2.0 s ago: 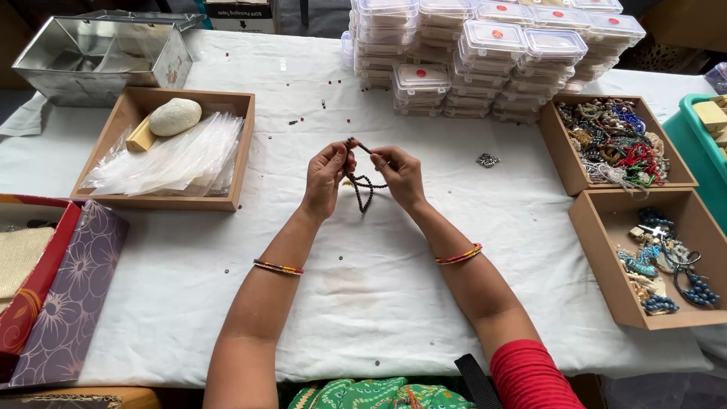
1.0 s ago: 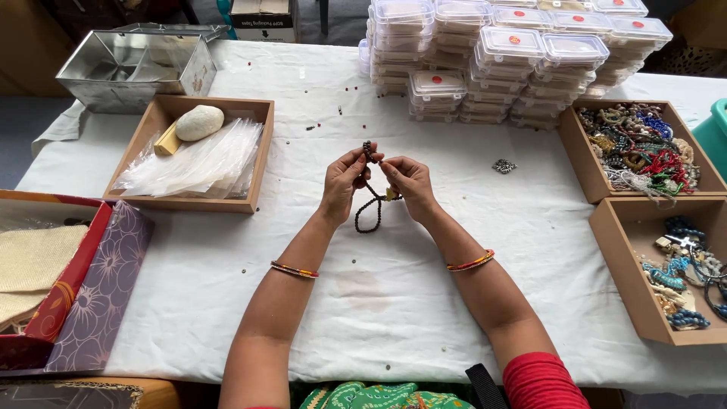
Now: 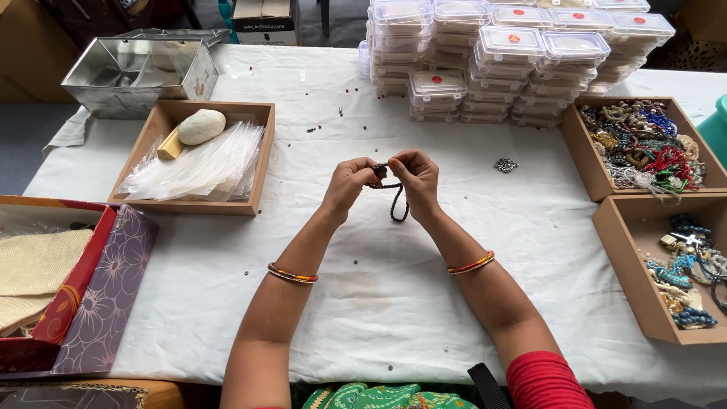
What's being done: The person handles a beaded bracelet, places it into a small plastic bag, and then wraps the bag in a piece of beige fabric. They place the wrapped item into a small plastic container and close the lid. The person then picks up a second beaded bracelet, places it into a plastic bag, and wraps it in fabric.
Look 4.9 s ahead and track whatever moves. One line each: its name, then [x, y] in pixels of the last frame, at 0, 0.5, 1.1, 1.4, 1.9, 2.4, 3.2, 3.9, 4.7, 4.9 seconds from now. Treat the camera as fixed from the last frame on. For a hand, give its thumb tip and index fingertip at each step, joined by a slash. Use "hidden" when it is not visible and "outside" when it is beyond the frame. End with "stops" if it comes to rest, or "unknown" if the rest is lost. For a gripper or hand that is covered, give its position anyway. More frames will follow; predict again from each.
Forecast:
dark beaded bracelet with yellow tassel: [391, 187] [351, 155] [358, 165] [377, 186] [365, 169] [354, 174] [381, 192] [374, 178] [376, 184] [376, 188]
left hand: [374, 174]/[382, 176] [341, 138]/[339, 123] [354, 170]/[360, 148] [374, 178]/[378, 180] [357, 157]/[364, 152] [361, 162]/[363, 156] [377, 183]/[379, 191] [366, 164]/[371, 179] [368, 168]/[376, 186] [372, 171]/[379, 188]
right hand: [392, 161]/[394, 163] [369, 181]/[372, 181] [367, 183]/[373, 181] [389, 164]/[390, 165] [371, 176]/[370, 166] [359, 197]/[355, 178] [421, 165]/[420, 159] [622, 169]/[668, 155] [384, 180]/[380, 174] [381, 182]/[379, 179]

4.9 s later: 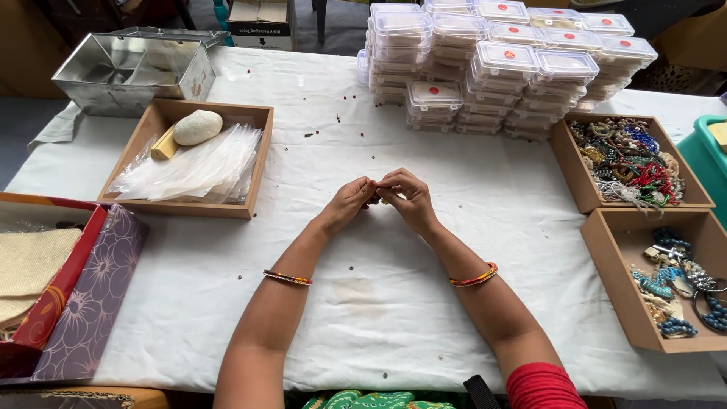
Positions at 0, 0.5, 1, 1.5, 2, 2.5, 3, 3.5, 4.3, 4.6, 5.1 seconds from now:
left hand: [372, 179]/[377, 197] [373, 178]/[383, 193] [372, 177]/[369, 193] [355, 168]/[360, 196] [365, 174]/[361, 201] [366, 172]/[365, 196] [369, 181]/[355, 187] [42, 221]/[2, 217] [198, 166]/[187, 163] [180, 143]/[177, 150] [168, 167]/[144, 170]

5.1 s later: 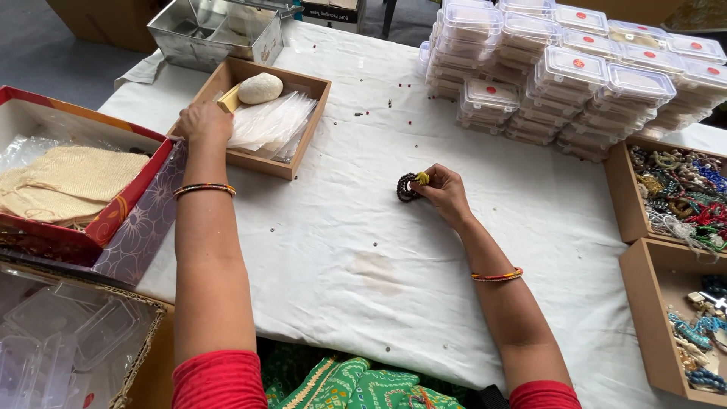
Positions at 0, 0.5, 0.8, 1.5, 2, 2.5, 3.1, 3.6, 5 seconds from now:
dark beaded bracelet with yellow tassel: [409, 186] [410, 187] [410, 187] [410, 189] [410, 189] [411, 188] [417, 185] [429, 177] [437, 171]
small clear plastic bag: hidden hidden hidden hidden hidden [281, 103] [374, 192] [373, 169] [384, 155]
left hand: [229, 117]/[209, 116] [251, 106]/[250, 107] [263, 109]/[258, 102] [281, 124]/[276, 117] [272, 110]/[274, 111] [277, 95]/[270, 94] [398, 161]/[398, 161] [376, 199]/[374, 193] [394, 169]/[398, 168]
right hand: [413, 183]/[418, 181] [413, 184]/[418, 183] [413, 184]/[418, 183] [413, 184]/[418, 182] [414, 185]/[418, 184] [414, 186]/[418, 183] [420, 182]/[427, 181] [432, 175]/[439, 175] [441, 171]/[447, 170]

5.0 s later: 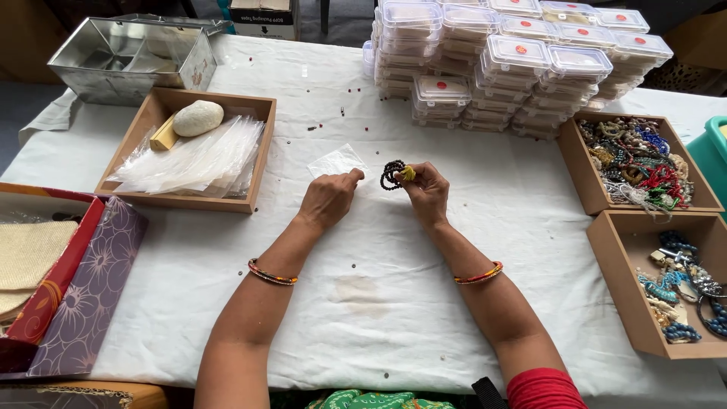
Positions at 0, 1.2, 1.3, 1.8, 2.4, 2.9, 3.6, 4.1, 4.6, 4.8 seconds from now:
dark beaded bracelet with yellow tassel: [394, 175] [374, 196] [373, 198] [373, 192] [370, 190] [363, 193] [367, 192] [374, 183] stops
small clear plastic bag: [338, 167] [356, 177] [354, 175] [359, 175] [354, 167] [356, 170] [374, 173] [369, 172] stops
left hand: [351, 180]/[355, 178] [360, 193]/[370, 188] [361, 188]/[369, 187] [362, 202]/[378, 182] [365, 195]/[378, 180] [349, 192]/[365, 154] [354, 189]/[355, 179] [360, 198]/[363, 183] [360, 192]/[359, 189] [351, 177]/[353, 177]
right hand: [398, 174]/[404, 173] [378, 194]/[381, 198] [378, 197]/[381, 199] [379, 194]/[383, 198] [373, 205]/[369, 207] [370, 202]/[367, 197] [372, 201]/[375, 184] [378, 194]/[386, 174] [378, 196]/[385, 177] [368, 204]/[379, 171]

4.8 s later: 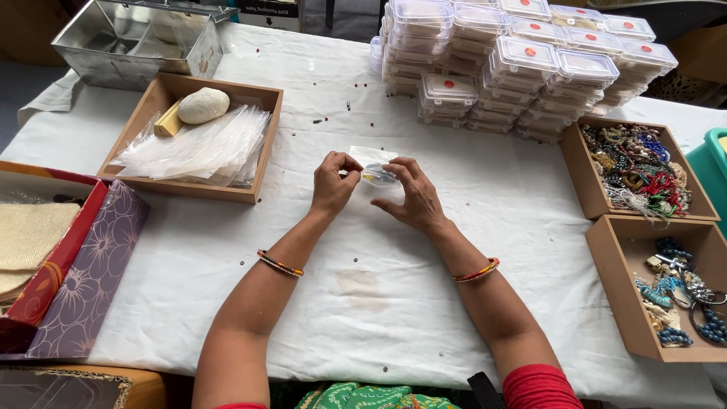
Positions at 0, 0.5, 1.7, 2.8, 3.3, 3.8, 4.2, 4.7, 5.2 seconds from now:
dark beaded bracelet with yellow tassel: [378, 175] [385, 194] [374, 187] [377, 188] [374, 192] [378, 189] [376, 190] [370, 184] [370, 187]
small clear plastic bag: [374, 167] [384, 180] [380, 178] [385, 181] [380, 185] [385, 183] stops
left hand: [357, 171]/[360, 171] [381, 164]/[377, 166] [370, 175]/[371, 162] [369, 174]/[371, 172] [371, 179]/[376, 175] [373, 177]/[377, 175] [374, 174]/[377, 174] [372, 174]/[368, 171] [370, 173]/[371, 172]
right hand: [374, 199]/[386, 166] [410, 159]/[414, 160] [400, 162]/[400, 162] [387, 176]/[392, 166] [383, 182]/[384, 179] [388, 176]/[389, 176] [392, 174]/[393, 176] [383, 184]/[387, 184] [392, 178]/[395, 171]

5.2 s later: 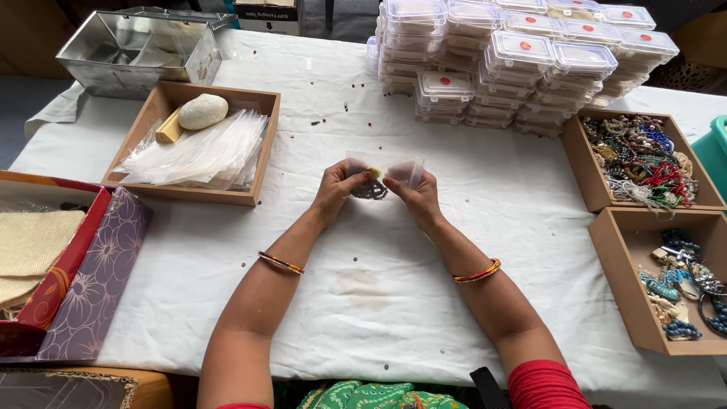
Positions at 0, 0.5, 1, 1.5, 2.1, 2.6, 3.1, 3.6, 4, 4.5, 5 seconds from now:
right hand: [391, 178]/[393, 170] [391, 178]/[390, 175] [401, 169]/[396, 164] [405, 170]/[401, 166] [401, 175]/[402, 161] [407, 167]/[399, 170] [399, 173]/[401, 177] [397, 175]/[398, 174] [385, 188]/[389, 183] [382, 197]/[380, 185] [378, 195]/[379, 190]

